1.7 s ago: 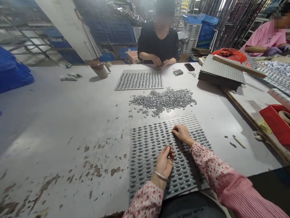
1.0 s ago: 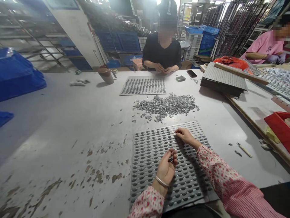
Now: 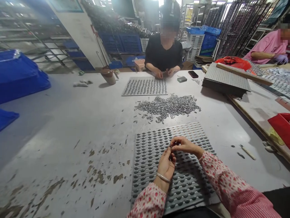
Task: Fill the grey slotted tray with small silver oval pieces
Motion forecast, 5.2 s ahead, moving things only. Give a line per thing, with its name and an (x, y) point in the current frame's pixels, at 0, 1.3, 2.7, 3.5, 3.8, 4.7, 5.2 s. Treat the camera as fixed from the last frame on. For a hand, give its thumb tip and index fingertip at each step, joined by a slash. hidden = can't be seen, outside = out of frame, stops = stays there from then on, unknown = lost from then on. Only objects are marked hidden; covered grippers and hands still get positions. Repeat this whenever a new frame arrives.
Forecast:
right hand: (172, 146)/(171, 145) (176, 131)/(175, 132) (171, 146)/(171, 145) (174, 130)/(174, 131) (173, 131)/(174, 132) (175, 128)/(176, 129) (206, 131)/(205, 132)

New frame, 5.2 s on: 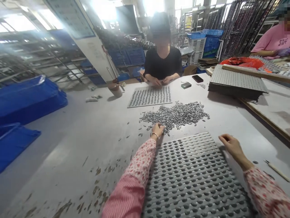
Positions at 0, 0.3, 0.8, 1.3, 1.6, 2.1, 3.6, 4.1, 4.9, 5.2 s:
handful of small silver oval pieces: hidden hidden hidden (149, 125) (160, 143) (180, 165) (188, 178) (185, 175) stops
right hand: (219, 137)/(218, 138) (223, 152)/(222, 152) (219, 149)/(220, 151) (218, 144)/(219, 146) (216, 141)/(214, 141) (187, 172)/(187, 170) (190, 161)/(189, 160) (189, 144)/(192, 147) (188, 162)/(188, 160) (188, 165)/(187, 162)

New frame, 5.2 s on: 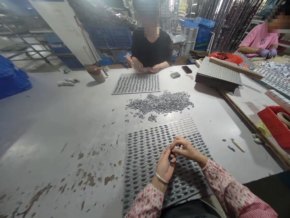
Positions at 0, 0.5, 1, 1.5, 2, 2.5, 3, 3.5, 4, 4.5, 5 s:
right hand: (173, 150)/(172, 148) (174, 133)/(173, 133) (172, 138)/(172, 139) (170, 147)/(168, 147) (172, 145)/(171, 145) (175, 131)/(174, 132) (173, 138)/(173, 140) (176, 128)/(175, 130) (175, 128)/(174, 126) (174, 129)/(175, 129) (175, 128)/(175, 129)

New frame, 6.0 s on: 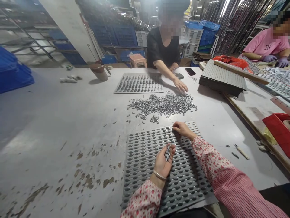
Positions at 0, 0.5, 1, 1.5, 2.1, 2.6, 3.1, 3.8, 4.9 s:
handful of small silver oval pieces: (168, 154) (169, 155) (168, 153) (168, 155) (169, 156) (165, 157) (172, 157) (172, 162) (172, 159)
left hand: (168, 147)/(169, 145) (170, 146)/(169, 144) (168, 144)/(169, 142) (169, 147)/(170, 145) (169, 147)/(170, 145) (166, 145)/(166, 146) (172, 148)/(174, 145) (173, 150)/(174, 150) (173, 150)/(174, 150)
right hand: (174, 127)/(173, 127) (173, 129)/(173, 130) (173, 125)/(173, 128) (173, 125)/(175, 126) (172, 128)/(173, 128) (170, 127)/(170, 127) (181, 136)/(181, 136) stops

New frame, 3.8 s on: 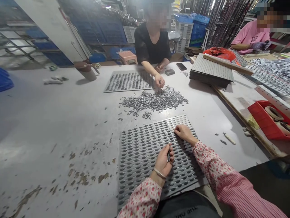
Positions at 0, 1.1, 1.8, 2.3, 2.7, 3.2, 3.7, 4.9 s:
handful of small silver oval pieces: (169, 156) (169, 154) (170, 155) (170, 155) (170, 154) (171, 150) (171, 155) (171, 153)
right hand: (175, 130)/(176, 131) (176, 129)/(176, 131) (177, 131)/(177, 131) (178, 131)/(177, 131) (177, 130)/(177, 131) (176, 136)/(176, 137) (180, 129)/(181, 130) (184, 126)/(184, 128)

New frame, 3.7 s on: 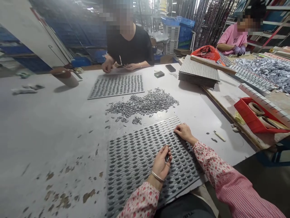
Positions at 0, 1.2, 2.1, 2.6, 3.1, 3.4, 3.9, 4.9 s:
right hand: (174, 130)/(176, 131) (178, 127)/(178, 129) (177, 129)/(176, 129) (182, 128)/(181, 128) (170, 141)/(169, 141) (167, 131)/(168, 133) (167, 132)/(168, 133) (171, 129)/(173, 131)

